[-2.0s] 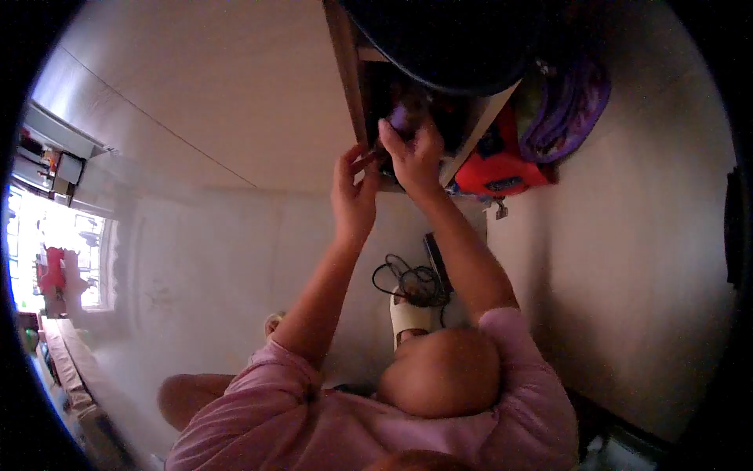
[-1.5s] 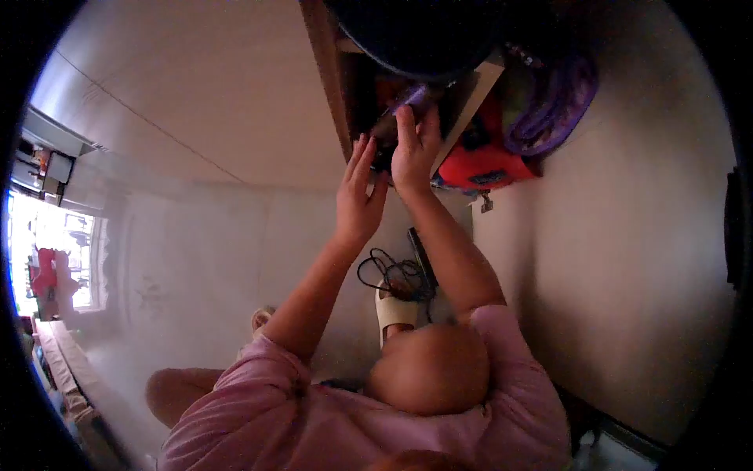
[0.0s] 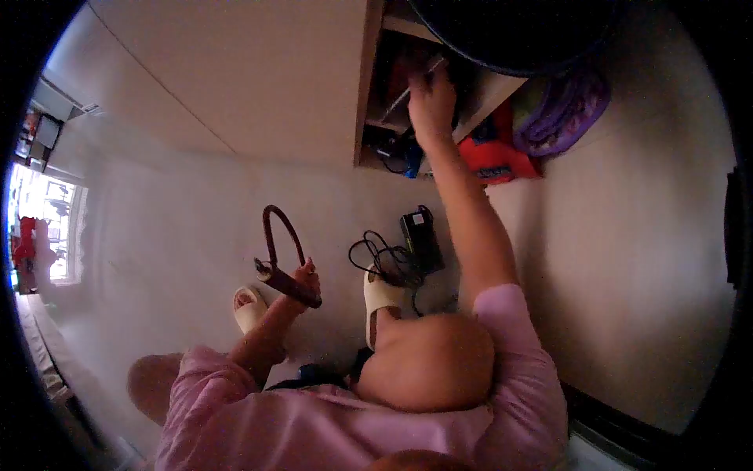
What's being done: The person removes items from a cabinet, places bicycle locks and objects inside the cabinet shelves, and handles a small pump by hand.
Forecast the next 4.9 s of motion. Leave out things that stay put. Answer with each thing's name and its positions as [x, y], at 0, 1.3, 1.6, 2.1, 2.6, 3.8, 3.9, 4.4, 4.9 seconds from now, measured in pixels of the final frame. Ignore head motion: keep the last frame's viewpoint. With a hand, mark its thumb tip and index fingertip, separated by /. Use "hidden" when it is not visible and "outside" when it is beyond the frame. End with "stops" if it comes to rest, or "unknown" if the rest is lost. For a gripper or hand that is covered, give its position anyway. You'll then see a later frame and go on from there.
purple U-lock with dark red shackle: [288, 285] [315, 292] stops
silver U-lock: [412, 87] [320, 296] stops
small yellow tape measure: hidden hidden hidden [382, 196] [362, 231] [351, 229] stops
gold and black small pump: hidden hidden hidden hidden hidden [399, 229] [397, 236] [385, 250] [378, 260]
orange box with green stripe: [404, 68] [404, 68] [404, 68] [404, 68] [404, 68] [404, 68] [404, 68] [417, 89] [361, 245]
left hand: [307, 258]/[307, 272] [280, 274]/[275, 275] [275, 276]/[268, 272] [319, 215]/[320, 208] [356, 248]/[353, 241] [404, 122]/[403, 87] [419, 85]/[425, 54] [411, 91]/[404, 71] [352, 264]/[340, 241]
right hand: [408, 68]/[421, 64] [403, 149]/[414, 131] [403, 85]/[424, 47] [372, 199]/[381, 173] [359, 236]/[364, 217] [399, 277]/[398, 254] [390, 279]/[395, 252] [384, 283]/[375, 274] [380, 263]/[368, 254]

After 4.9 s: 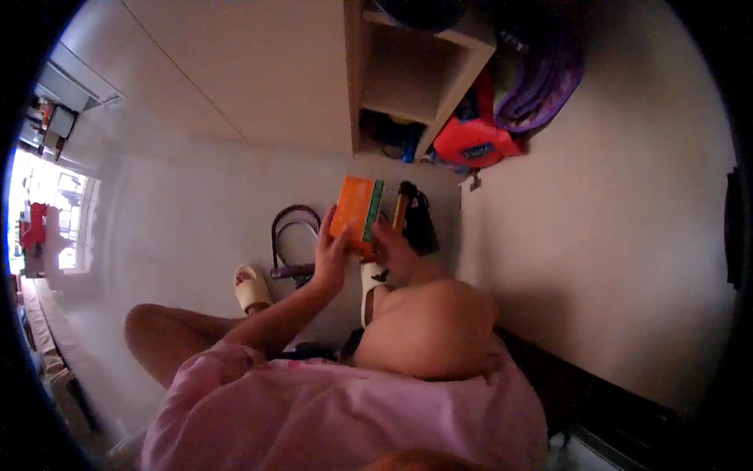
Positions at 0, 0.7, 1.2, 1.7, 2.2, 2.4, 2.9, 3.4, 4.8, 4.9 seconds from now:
purple U-lock with dark red shackle: [296, 271] [296, 271] [296, 271] [296, 271] [296, 271] [296, 271] [296, 271] [296, 271] [297, 262] [306, 249]
orange box with green stripe: [356, 214] [407, 213] [396, 220] [403, 224] [387, 222] [382, 215] [387, 209] [403, 216] [385, 207] [385, 207]
left hand: [346, 228]/[338, 209] [383, 144]/[365, 135] [375, 129]/[370, 131] [373, 141]/[368, 137] [302, 241]/[272, 224] [312, 251]/[281, 225] [287, 229]/[276, 208] [387, 150]/[376, 133] [267, 224]/[263, 205] [268, 204]/[269, 186]
right hand: [374, 233]/[365, 226] [416, 230]/[409, 223] [407, 233]/[400, 227] [410, 240]/[406, 231] [390, 238]/[395, 222] [383, 237]/[397, 209] [388, 229]/[398, 209] [405, 235]/[414, 216] [342, 224]/[336, 216] [366, 208]/[334, 215]

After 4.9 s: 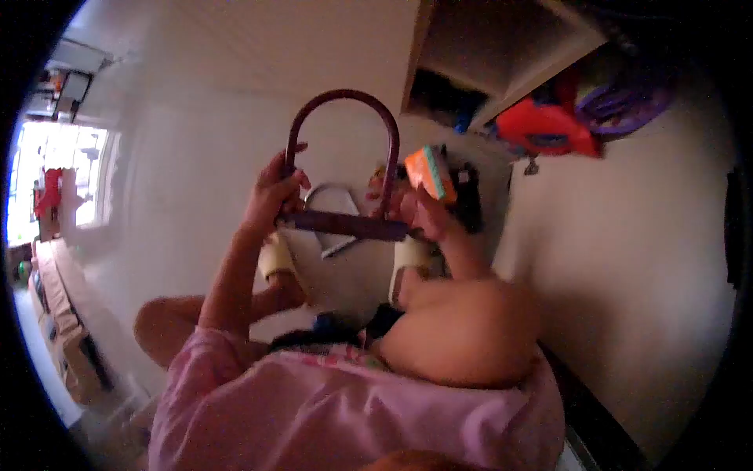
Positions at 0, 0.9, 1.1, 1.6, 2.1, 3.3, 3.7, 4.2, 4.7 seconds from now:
purple U-lock with dark red shackle: [344, 225] [489, 40] [474, 31] [475, 25] [470, 26] [480, 57] [490, 42] [480, 41] [484, 49]
left hand: [301, 173]/[303, 149] [407, 186]/[416, 178] [395, 196]/[403, 189] [379, 207]/[387, 202] [381, 215]/[390, 211] [404, 201]/[409, 194] [399, 220]/[404, 214] [401, 232]/[405, 226] [396, 234]/[399, 229]
right hand: [419, 185]/[378, 186] [460, 43]/[480, 44] [445, 39]/[465, 34] [458, 31]/[476, 17] [450, 27]/[475, 9] [443, 65]/[451, 62] [455, 41]/[459, 31] [452, 36]/[461, 29] [453, 49]/[461, 46]

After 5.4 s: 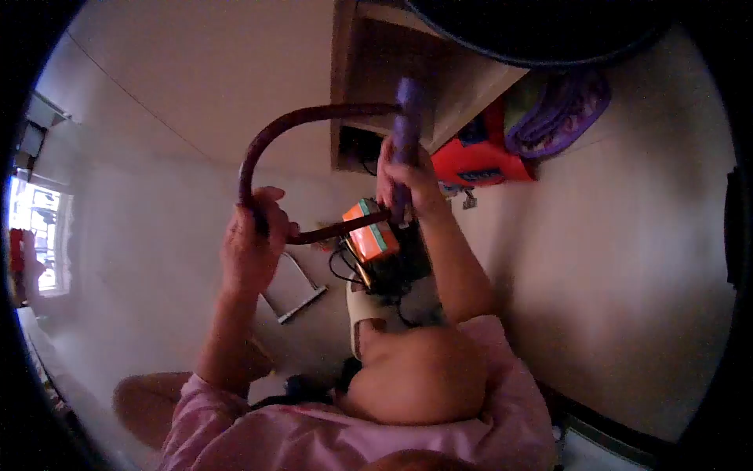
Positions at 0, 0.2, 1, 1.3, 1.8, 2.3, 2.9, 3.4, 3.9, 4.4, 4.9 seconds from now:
purple U-lock with dark red shackle: [405, 147] [392, 125] [366, 82] [369, 83] [380, 83] [395, 101] [385, 227] [422, 235] [408, 129] [380, 83] [358, 74]
left hand: [235, 206]/[278, 193] [328, 187]/[344, 176] [373, 116]/[363, 107] [366, 107]/[364, 112] [371, 106]/[367, 103] [335, 135]/[350, 147] [223, 238]/[250, 240] [251, 221]/[264, 204] [298, 256]/[307, 246] [300, 260]/[308, 252] [310, 264]/[317, 257]
right hand: [389, 171]/[386, 157] [381, 109]/[385, 99] [380, 7]/outside [386, 18]/[392, 10] [390, 70]/[389, 63] [388, 100]/[405, 78] [372, 235]/[366, 220] [398, 244]/[405, 229] [368, 134]/[403, 127] [345, 101]/[383, 89] [334, 97]/[368, 81]

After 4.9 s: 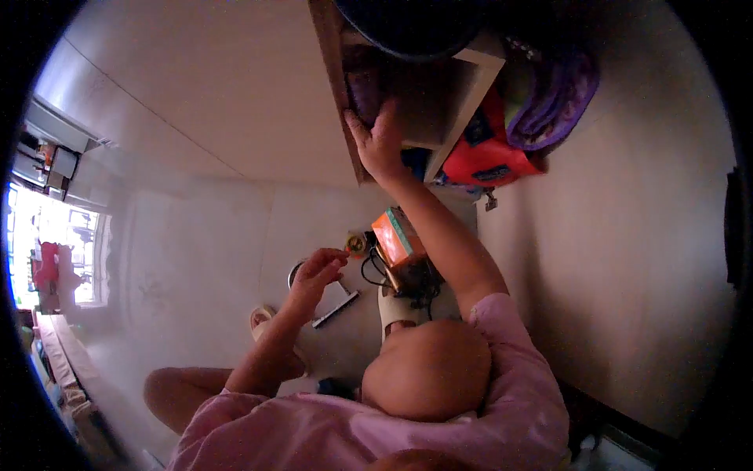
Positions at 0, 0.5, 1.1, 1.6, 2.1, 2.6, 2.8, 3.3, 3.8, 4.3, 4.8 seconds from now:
purple U-lock with dark red shackle: [366, 94] [431, 238] [570, 339] [507, 264] [432, 100] [448, 112] [444, 127] [340, 241] [421, 139] [399, 102] [407, 93]
left hand: [337, 261]/[344, 256] [88, 403]/[50, 236] unknown
right hand: [348, 116]/[375, 99] [417, 249]/[437, 229] [512, 350]/[546, 330] [481, 270]/[489, 255] [410, 69]/[405, 77] [433, 62]/[425, 77] [446, 94]/[426, 112] [370, 284]/[363, 253] [392, 179]/[404, 175] [370, 152]/[387, 129] [388, 140]/[391, 120]

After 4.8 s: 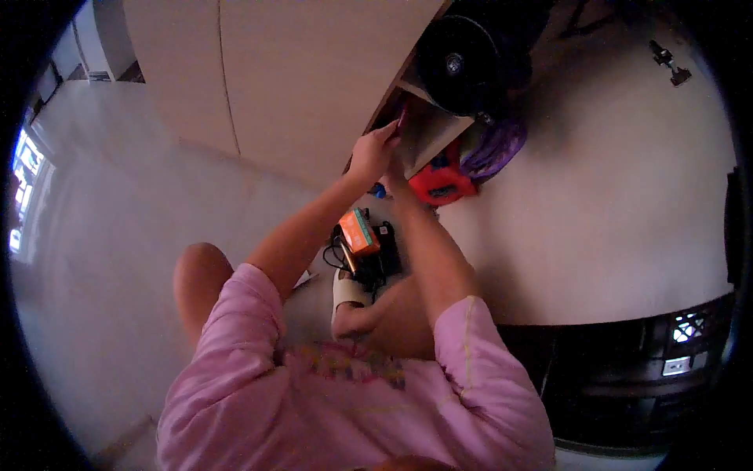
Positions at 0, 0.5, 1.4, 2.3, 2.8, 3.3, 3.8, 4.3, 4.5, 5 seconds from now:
purple U-lock with dark red shackle: [399, 127] [388, 144] [356, 197] [320, 234] [304, 218] [342, 219] [390, 262] [392, 254] [389, 253] [386, 246]
left hand: [396, 141]/[395, 124] [347, 165]/[346, 159] [342, 192]/[343, 190] [336, 219]/[332, 224] [316, 201]/[315, 206] [358, 195]/[365, 200] [415, 248]/[425, 251] [423, 251]/[426, 245] [420, 252]/[417, 247] [416, 247]/[409, 242]
right hand: [366, 157]/[372, 143] [371, 164]/[375, 165] [346, 232]/[350, 228] [373, 156]/[382, 146] [356, 191]/[353, 177] [371, 199]/[372, 185] [449, 190]/[434, 194] [447, 179]/[443, 195] [440, 181]/[440, 192] [435, 180]/[436, 193]

